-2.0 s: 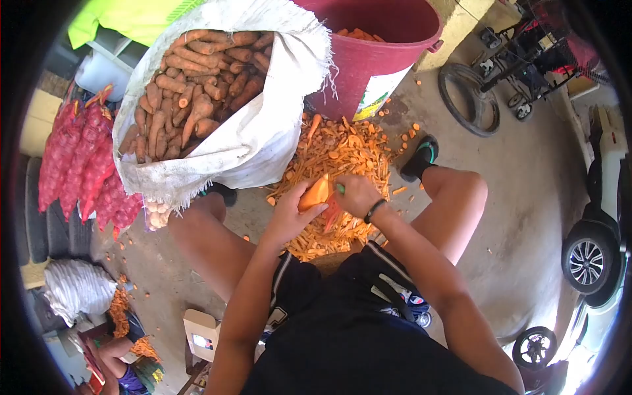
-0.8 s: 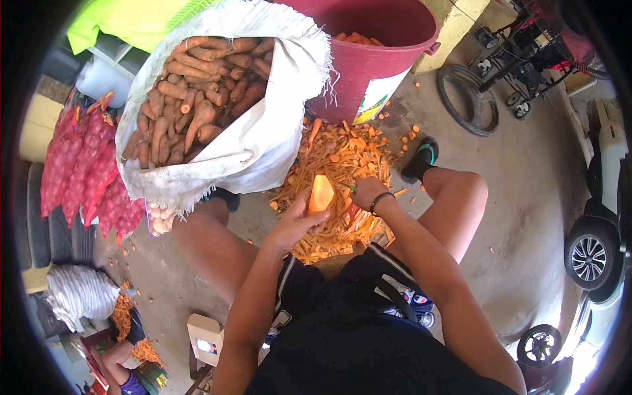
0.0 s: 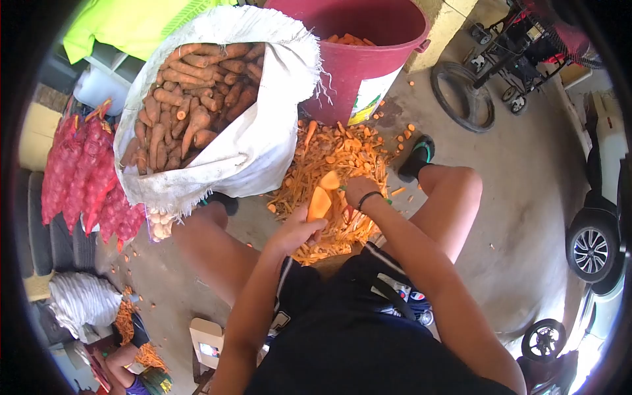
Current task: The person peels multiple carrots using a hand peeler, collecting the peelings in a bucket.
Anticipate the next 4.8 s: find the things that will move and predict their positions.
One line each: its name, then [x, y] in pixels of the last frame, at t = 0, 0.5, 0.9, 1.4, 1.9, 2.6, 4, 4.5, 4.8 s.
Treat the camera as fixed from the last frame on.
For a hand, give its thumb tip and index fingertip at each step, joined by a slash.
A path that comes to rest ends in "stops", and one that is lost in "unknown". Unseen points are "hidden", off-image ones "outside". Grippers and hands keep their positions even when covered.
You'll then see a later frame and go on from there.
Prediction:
thick peeled carrot: [319, 205] [322, 123] hidden hidden hidden hidden hidden hidden hidden
carrot: [129, 152] [129, 152] [129, 152] [131, 148] [172, 149] [307, 180] [299, 200] [300, 208] [298, 203]
green-handled knife: [344, 187] [351, 183] [356, 180] [353, 185] [348, 180] [333, 180] [358, 150] [349, 162] [339, 175]
orange-red hand peeler: [350, 211] [381, 200] [359, 205] [358, 208] [351, 204] [331, 199] [327, 164] [320, 177] [316, 192]
left hand: [327, 221]/[324, 214] [325, 143]/[322, 118] [179, 107]/[179, 100] [138, 153]/[128, 152] [160, 148]/[166, 138] [315, 182]/[311, 181] [296, 179]/[304, 172] stops
right hand: [347, 196]/[354, 196] [376, 186]/[385, 182] [356, 187]/[361, 181] [355, 193]/[360, 186] [348, 189]/[352, 181] [332, 190]/[336, 179] [335, 161]/[342, 140] [330, 172]/[336, 149] [322, 187]/[327, 166]

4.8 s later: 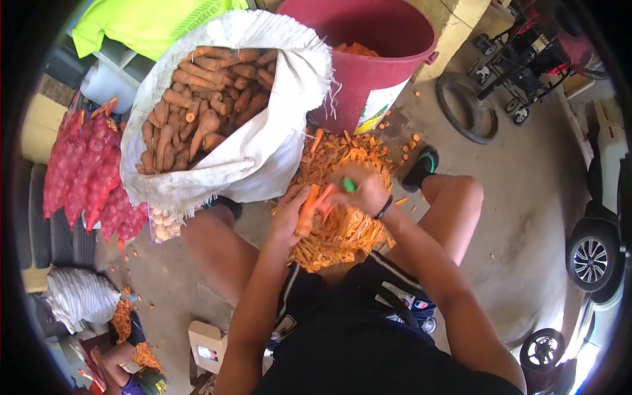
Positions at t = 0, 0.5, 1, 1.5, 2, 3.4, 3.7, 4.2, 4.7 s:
green-handled knife: [349, 185] [371, 153] [338, 196] [361, 162] [351, 185] [368, 160] [352, 177] [331, 205] [341, 185]
orange-red hand peeler: [325, 200] [341, 166] [321, 218] [332, 177] [328, 199] [356, 184] [348, 198] [346, 204] [343, 210]
left hand: [305, 186]/[314, 185] [310, 193]/[320, 192] [304, 186]/[313, 186] [307, 194]/[316, 194] [307, 188]/[318, 190] [308, 196]/[305, 177] [320, 215]/[323, 193] [335, 212]/[329, 211] [325, 200]/[324, 203]
right hand: [331, 196]/[337, 175] [348, 169]/[357, 149] [327, 206]/[331, 181] [338, 177]/[346, 159] [332, 198]/[335, 175] [364, 172]/[370, 159] [352, 183]/[353, 173] [332, 206]/[333, 193] [347, 191]/[354, 187]

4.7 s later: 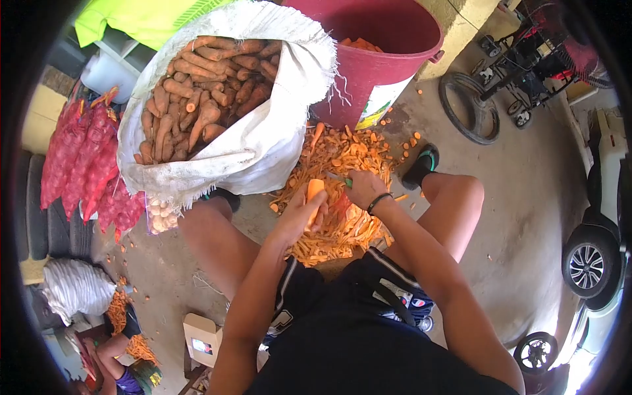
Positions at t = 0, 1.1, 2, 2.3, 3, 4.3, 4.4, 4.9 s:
carrot: [314, 200] [381, 35] hidden hidden hidden hidden hidden hidden
carrot: hidden hidden [170, 89] [277, 156] [321, 189] [309, 210] [306, 203] [310, 211]
green-handled knife: [342, 180] hidden [346, 192] [344, 179] [343, 185] [373, 154] [365, 166] [358, 174]
orange-red hand peeler: [343, 205] [353, 226] [347, 218] [339, 203] [340, 208] [339, 166] [336, 179] [332, 189]
left hand: [325, 194]/[324, 197] [359, 59]/[349, 58] [154, 100]/[156, 92] [267, 140]/[281, 130] [325, 189]/[324, 184] [306, 191]/[314, 182] [305, 183]/[312, 174] [307, 189]/[315, 183]
right hand: [347, 186]/[354, 182] [354, 211]/[365, 212] [348, 202]/[356, 199] [345, 187]/[351, 183] [338, 195]/[343, 186] [347, 163]/[360, 143] [340, 175]/[352, 155] [338, 185]/[346, 163]

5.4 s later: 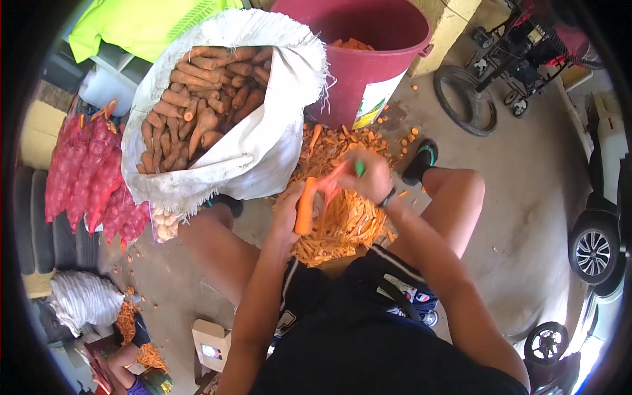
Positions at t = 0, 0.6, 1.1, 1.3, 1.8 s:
green-handled knife: [359, 167] [370, 150] [345, 187] [358, 168] [357, 167]
orange-red hand peeler: [331, 182] [339, 161] [322, 204] [330, 184] [332, 183]
right hand: [336, 179]/[346, 158] [348, 157]/[362, 142] [328, 201]/[331, 178] [334, 183]/[342, 161] [338, 180]/[344, 158]

